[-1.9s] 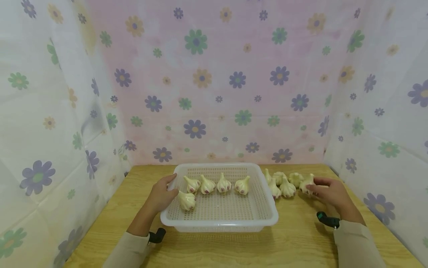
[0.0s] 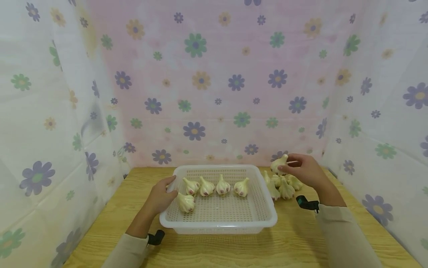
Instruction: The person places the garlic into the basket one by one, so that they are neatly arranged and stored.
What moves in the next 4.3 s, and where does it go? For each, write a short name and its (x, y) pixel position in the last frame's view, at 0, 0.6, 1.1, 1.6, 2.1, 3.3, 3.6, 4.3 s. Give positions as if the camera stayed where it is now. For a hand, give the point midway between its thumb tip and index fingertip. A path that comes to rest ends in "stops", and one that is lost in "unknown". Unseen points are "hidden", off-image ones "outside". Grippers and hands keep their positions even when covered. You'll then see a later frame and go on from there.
white garlic bulb: (279, 166) (257, 162) (241, 165) (229, 169) (221, 175) (206, 194) (204, 199) (203, 201)
right hand: (286, 162) (261, 160) (244, 164) (231, 166) (221, 172) (208, 195) (209, 199) (207, 199)

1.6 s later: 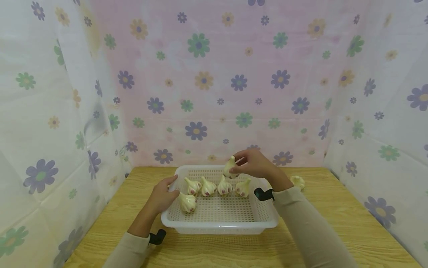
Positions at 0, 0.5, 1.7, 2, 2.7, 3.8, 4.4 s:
white garlic bulb: (231, 170) (222, 175) (207, 194) (205, 199) stops
right hand: (233, 167) (223, 172) (210, 195) (211, 199) (208, 199) (210, 193) (225, 180)

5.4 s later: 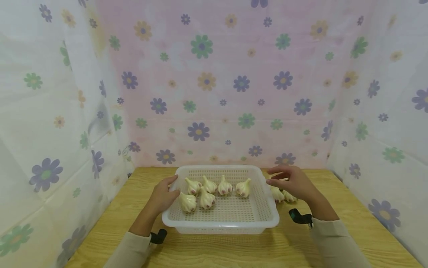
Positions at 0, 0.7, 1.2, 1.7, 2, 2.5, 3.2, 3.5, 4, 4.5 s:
right hand: (272, 177) (293, 180) (295, 186) (295, 189) (295, 190) (295, 190) (295, 191) (294, 191) (294, 191) (296, 187)

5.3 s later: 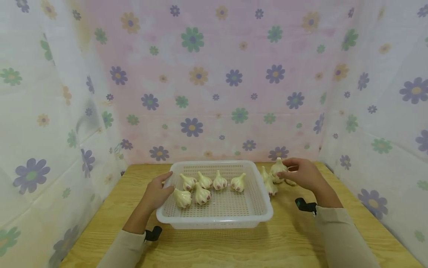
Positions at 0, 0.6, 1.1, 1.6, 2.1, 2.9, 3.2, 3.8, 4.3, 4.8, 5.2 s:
white garlic bulb: (279, 170) (261, 161) (246, 164) (229, 176) (219, 186) (219, 195) stops
right hand: (284, 169) (265, 161) (250, 163) (239, 177) (231, 186) (226, 193) (223, 193) (222, 193) (226, 184) (242, 170) (261, 167)

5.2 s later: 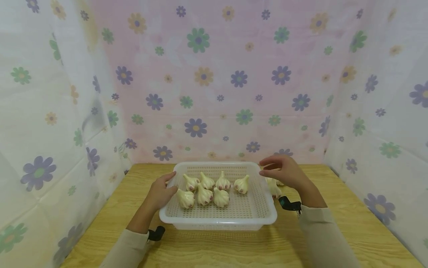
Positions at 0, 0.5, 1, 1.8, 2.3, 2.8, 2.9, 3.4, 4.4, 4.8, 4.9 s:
white garlic bulb: (276, 191) (276, 191) (276, 191) (275, 190) (274, 189) (274, 184) (274, 182) (274, 176) (261, 161) (250, 163) (247, 167)
right hand: (265, 169) (275, 171) (278, 181) (279, 193) (280, 193) (279, 182) (279, 179) (281, 170) (266, 160) (256, 162) (252, 164)

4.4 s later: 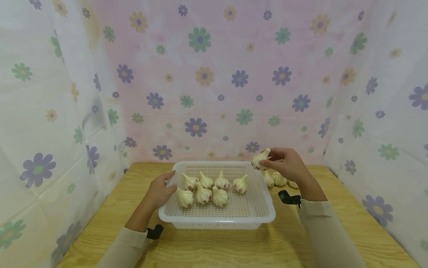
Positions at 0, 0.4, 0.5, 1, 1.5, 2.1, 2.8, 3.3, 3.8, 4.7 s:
white garlic bulb: (261, 162) (250, 163) (247, 167) (240, 176) (239, 184) (239, 190) (238, 193) stops
right hand: (265, 160) (255, 162) (252, 164) (244, 176) (244, 182) (240, 184) (242, 189) (242, 190) (240, 188) (247, 172)

